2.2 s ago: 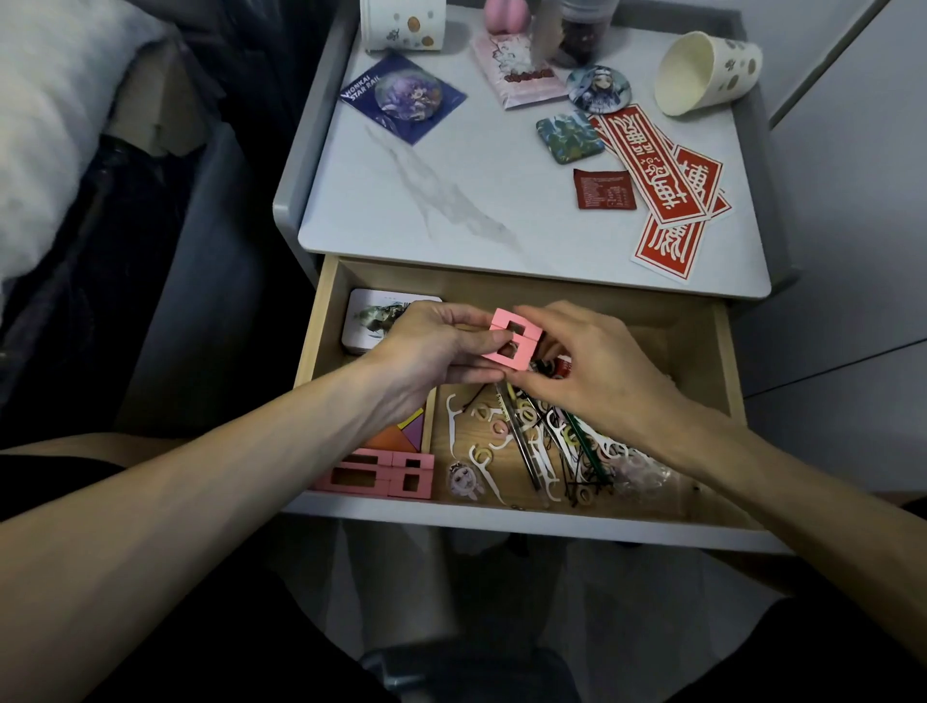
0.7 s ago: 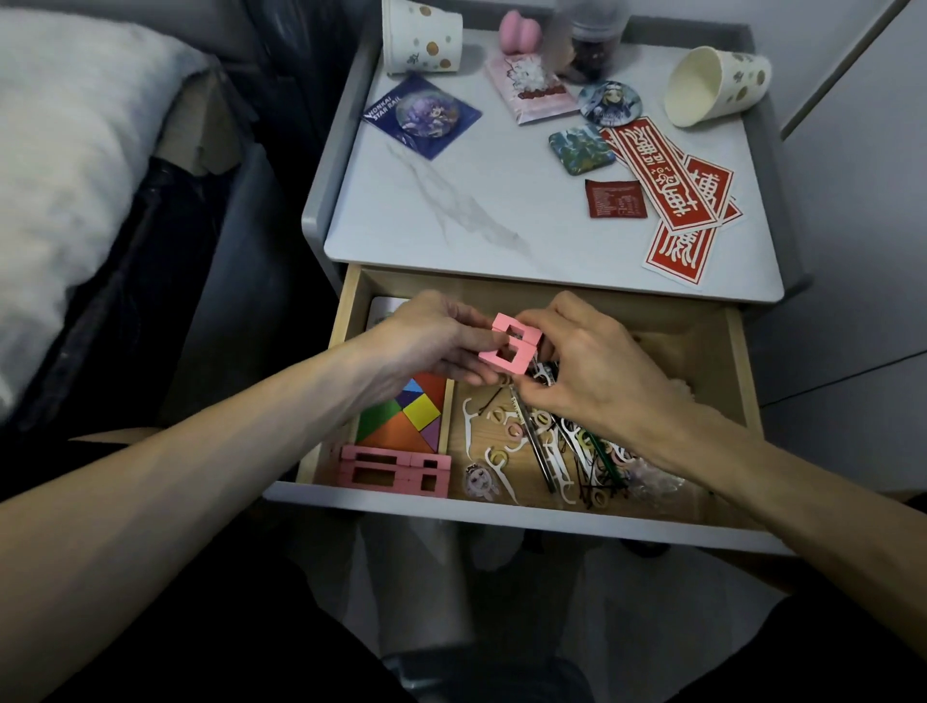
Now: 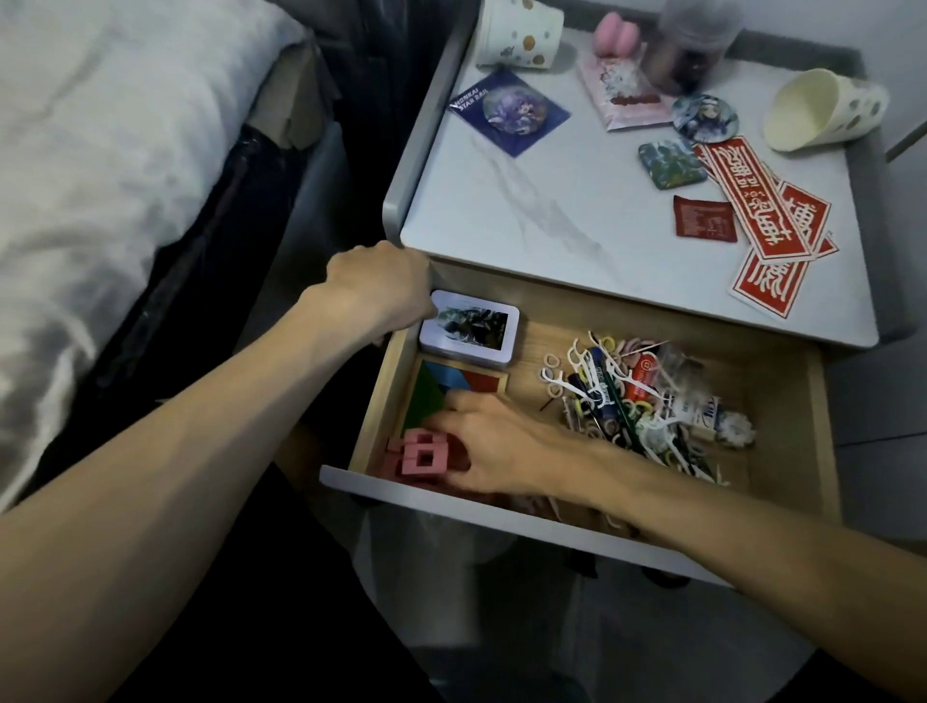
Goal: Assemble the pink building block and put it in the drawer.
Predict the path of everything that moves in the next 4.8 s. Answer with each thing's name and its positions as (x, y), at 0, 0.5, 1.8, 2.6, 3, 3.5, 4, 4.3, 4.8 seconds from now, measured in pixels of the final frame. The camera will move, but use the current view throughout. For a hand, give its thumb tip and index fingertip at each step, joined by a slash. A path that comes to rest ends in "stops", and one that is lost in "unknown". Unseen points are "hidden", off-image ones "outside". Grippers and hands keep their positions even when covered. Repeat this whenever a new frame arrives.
pink building block: (424, 454) (414, 466) (405, 462) stops
pile of floss picks and rubber bands: (626, 413) (626, 413) (626, 413) (624, 418) (641, 431) (638, 430) (649, 447) (664, 453) (664, 454)
small pale pink character charm: (524, 493) (524, 493) (524, 493) (524, 493) (524, 493) (580, 510) stops
left hand: (433, 301)/(407, 296) (442, 305)/(406, 286) (422, 299)/(404, 288) (422, 307)/(404, 279) (436, 315)/(407, 285) (440, 316)/(407, 284) (446, 316)/(410, 284) stops
right hand: (432, 470)/(420, 431) (448, 454)/(417, 437) (429, 448)/(406, 440) (503, 460)/(496, 436) (559, 460)/(560, 445) (564, 494)/(554, 482) (571, 395)/(578, 390) (613, 403)/(620, 407) (575, 455)/(579, 436)

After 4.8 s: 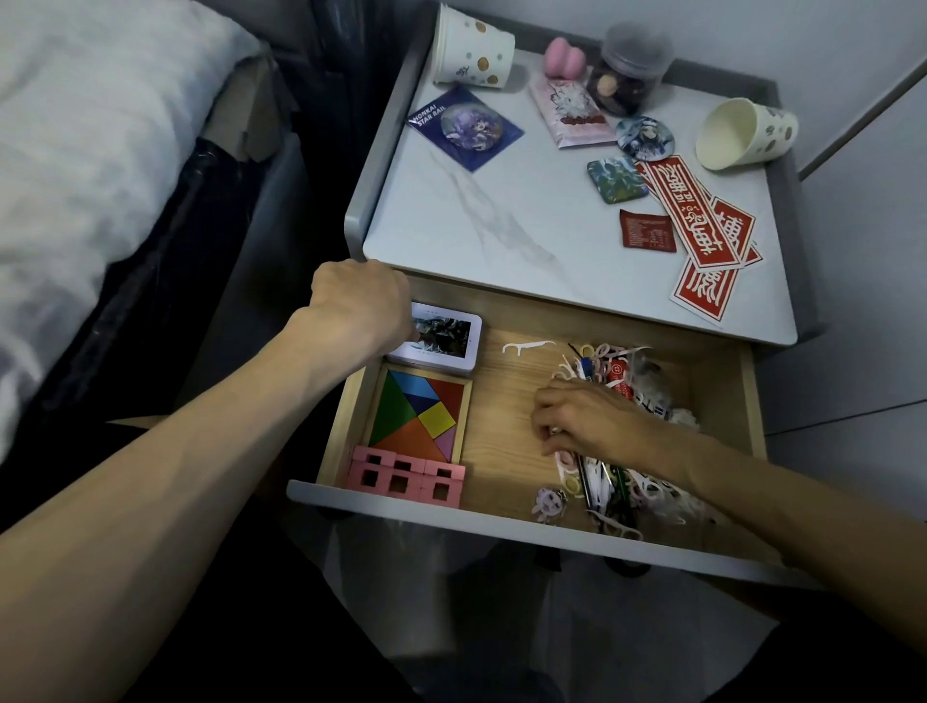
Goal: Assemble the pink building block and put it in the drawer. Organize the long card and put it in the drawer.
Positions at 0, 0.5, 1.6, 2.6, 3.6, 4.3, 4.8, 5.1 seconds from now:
long red card: (691, 212) (691, 212) (691, 212) (694, 213) (674, 326) (631, 326) (615, 334) (599, 335)
long red card: (708, 280) (708, 280) (708, 280) (703, 291) (643, 410) (661, 356) (648, 371) (634, 376)
long red card: hidden hidden hidden hidden (717, 260) (686, 280) (669, 288) (667, 288)
long red card: hidden hidden hidden hidden (708, 218) (707, 224) (703, 251) (703, 255)
pile of floss picks and rubber bands: (620, 449) (621, 454) (626, 457) (651, 454) stops
left hand: (415, 325)/(378, 292) (416, 325)/(379, 291) (417, 320)/(380, 291) (544, 267)/(536, 252) (669, 339)/(665, 355) (635, 362)/(633, 354) (613, 362)/(612, 352) (596, 357)/(588, 362)
right hand: (539, 455)/(542, 437) (548, 357)/(528, 341) (538, 418)/(544, 388) (682, 258)/(712, 209) (673, 331)/(704, 299) (707, 301)/(728, 303) (667, 319)/(646, 332) (665, 318)/(647, 326)

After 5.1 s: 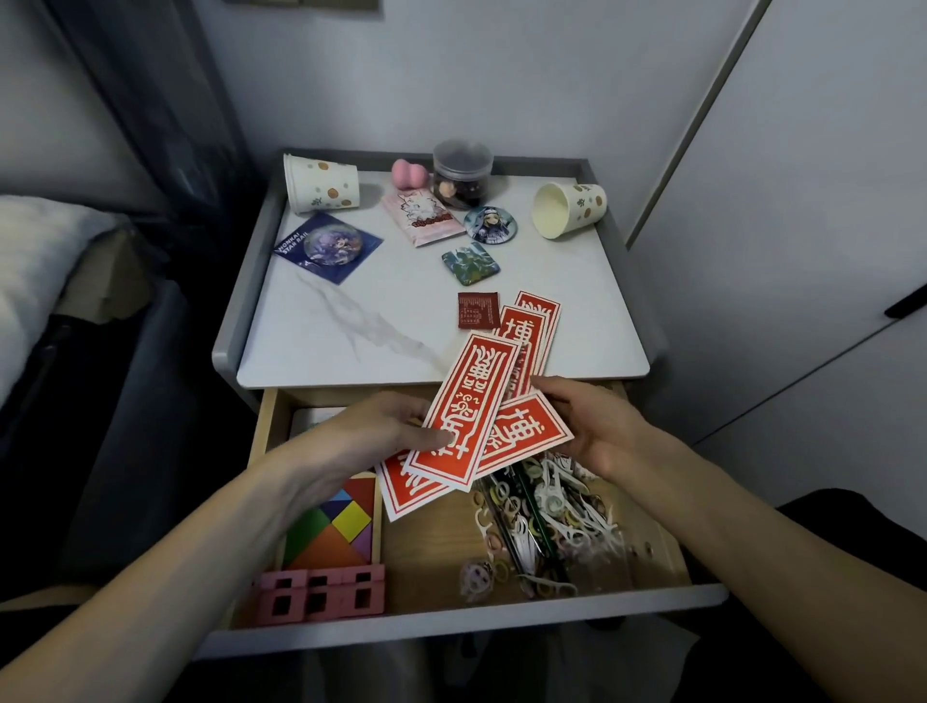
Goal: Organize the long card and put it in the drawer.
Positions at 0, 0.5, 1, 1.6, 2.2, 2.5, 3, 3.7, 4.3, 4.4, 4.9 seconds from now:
long red card: (465, 410) (396, 325) (384, 328) (323, 299) (390, 345) (396, 407) (413, 409) (388, 388) (343, 359) (318, 350) (387, 380)
long red card: (498, 442) (442, 342) (431, 344) (456, 383) (451, 408) (460, 424) (405, 511) (410, 382) (372, 352) (340, 332) hidden
long red card: (519, 352) (513, 370) (466, 336) (488, 394) (488, 400) (500, 401) (459, 382) (375, 280) (345, 255) (285, 247) hidden
long red card: (539, 319) (557, 311) (494, 296) (520, 295) (486, 273) (478, 268) (474, 297) (508, 291) (435, 344) (407, 366) (407, 329)
left hand: (459, 434)/(460, 437) (411, 365)/(421, 372) (403, 362)/(407, 355) (359, 349)/(371, 345) (354, 333)/(280, 302) (404, 399)/(381, 392) (421, 379)/(430, 386) (379, 368)/(399, 372) (331, 341)/(338, 339) (313, 337)/(319, 328) (376, 362)/(380, 349)
right hand: (522, 379)/(515, 388) (534, 385)/(534, 374) (455, 369)/(451, 348) (476, 342)/(472, 340) (452, 354)/(454, 335) (463, 352)/(461, 339) (462, 340)/(431, 355) (496, 316)/(478, 315) (475, 343)/(469, 317) (443, 395)/(434, 375) (407, 393)/(393, 394)

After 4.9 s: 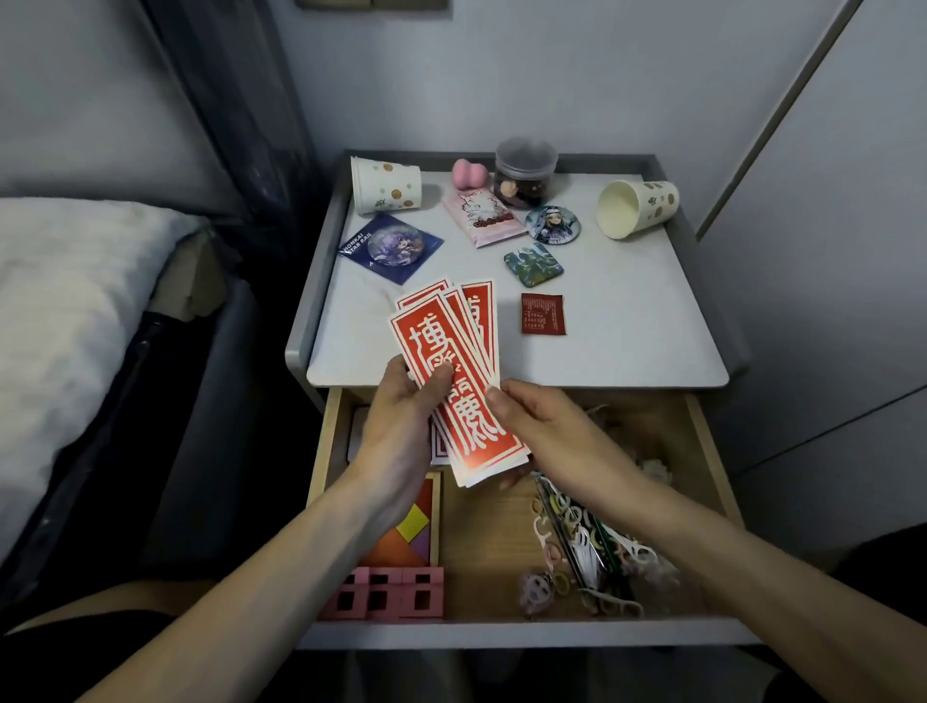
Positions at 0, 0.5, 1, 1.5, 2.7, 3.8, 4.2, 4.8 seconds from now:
long red card: (456, 384) (410, 414) (404, 398) (404, 403) (480, 496) (465, 485) (463, 485) (467, 477)
left hand: (447, 366)/(449, 352) (375, 304)/(385, 283) (398, 312)/(404, 314) (390, 323)/(405, 297) (413, 428)/(370, 452) (387, 444)/(368, 428) stops
right hand: (482, 399)/(464, 399) (452, 463)/(443, 447) (400, 512)/(418, 416) (405, 505)/(425, 427) (499, 474)/(494, 484) (482, 463)/(483, 470) (480, 466)/(484, 471) (432, 578)/(429, 549)

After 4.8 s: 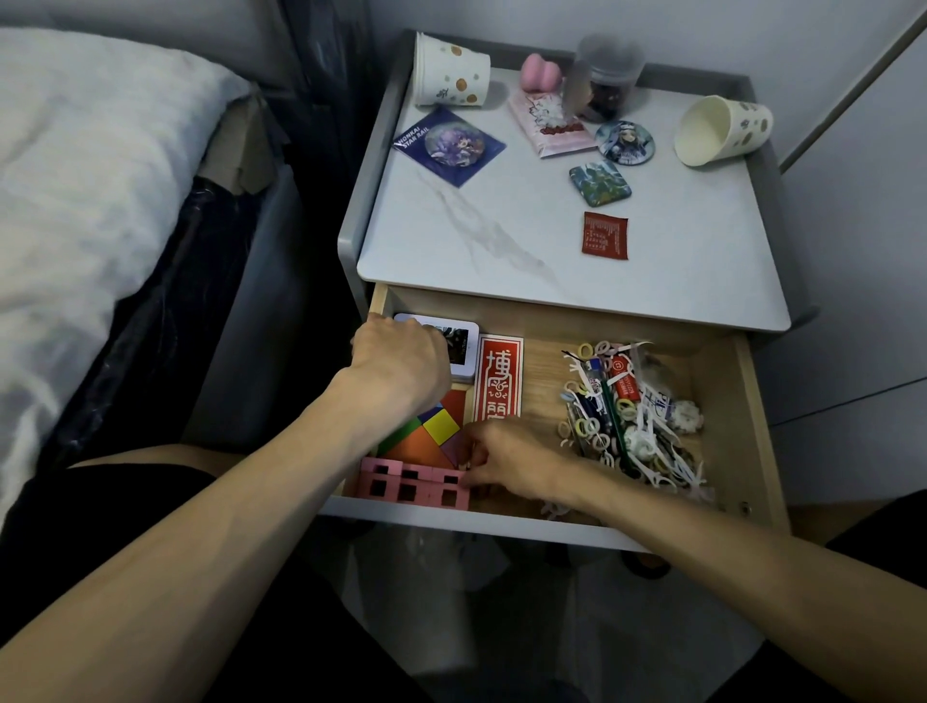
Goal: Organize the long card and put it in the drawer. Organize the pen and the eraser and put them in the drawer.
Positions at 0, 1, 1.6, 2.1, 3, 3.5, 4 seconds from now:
green pencil: (613, 417) (613, 417) (688, 425) (754, 431) (737, 416) (786, 413) hidden
black and clear pen: (593, 474) (593, 474) (593, 474) (580, 457) (540, 435) (563, 391) (580, 410)
blue-handled screwdriver: hidden hidden (613, 363) (613, 363) (613, 363) (653, 362) (650, 357)
pile of floss picks and rubber bands: (626, 428) (626, 428) (642, 450) (642, 452) (648, 437) stops
left hand: (432, 349)/(415, 333) (578, 431)/(577, 421) (604, 430)/(587, 378) (579, 413)/(589, 414) (569, 388)/(578, 403) (583, 365)/(572, 386) (590, 359)/(606, 371)
right hand: (460, 479)/(459, 454) (628, 404)/(624, 376) (614, 413)/(606, 397) (597, 394)/(617, 395) (630, 407)/(627, 409) (635, 373)/(652, 378) (624, 362)/(639, 374)

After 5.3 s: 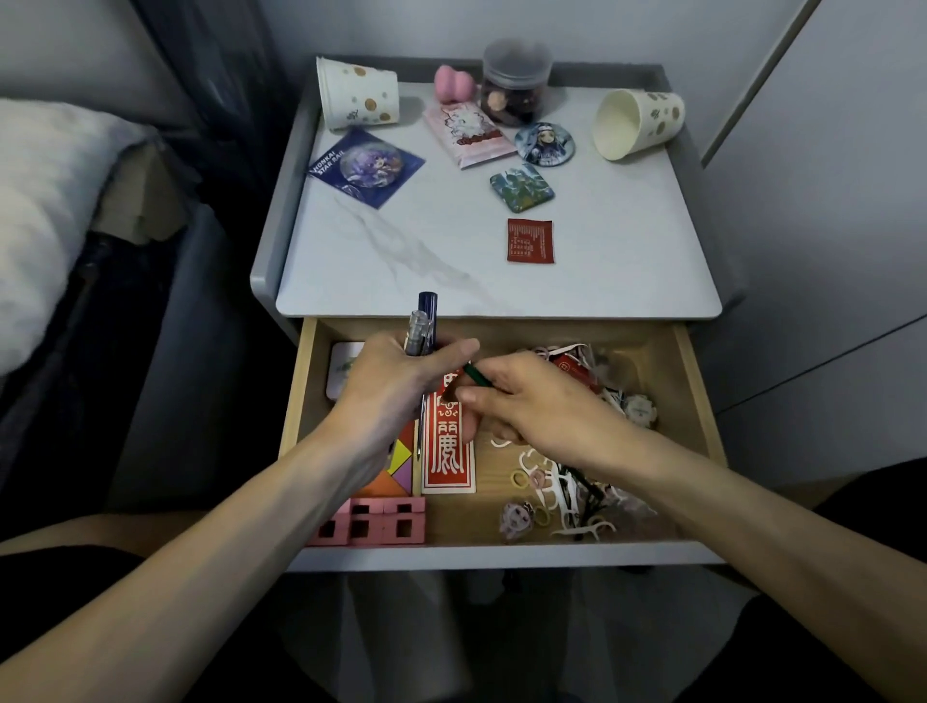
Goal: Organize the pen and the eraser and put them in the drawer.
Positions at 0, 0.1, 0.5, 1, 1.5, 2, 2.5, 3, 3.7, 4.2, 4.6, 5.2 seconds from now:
green pencil: (481, 378) (480, 376) (461, 398) (446, 419) (425, 428) stops
black and clear pen: (416, 348) (413, 346) (370, 361) (320, 339) (311, 327) (375, 326) (408, 354) (432, 412) (425, 425) stops
blue-handled screwdriver: (427, 322) (424, 322) (357, 299) (318, 301) (296, 287) (338, 292) (349, 291) (314, 279) (348, 291) (418, 353) (453, 404) (437, 381)
left hand: (472, 341)/(472, 360) (470, 341)/(469, 363) (403, 307)/(412, 327) (269, 239)/(323, 281) (277, 248)/(307, 268) (361, 272)/(376, 272) (358, 271)/(377, 284) (309, 243)/(341, 263) (351, 254)/(371, 283) (446, 348)/(426, 353) (371, 350)/(325, 339) (378, 370)/(340, 345)
right hand: (456, 392)/(457, 417) (456, 384)/(457, 414) (464, 426)/(464, 436) (445, 438)/(452, 431) (431, 419)/(433, 423) (400, 353)/(402, 350) (410, 372)/(415, 382) (436, 413)/(439, 424) (431, 383)/(444, 401) (428, 380)/(425, 355) (456, 421)/(458, 390) (455, 388)/(450, 369)

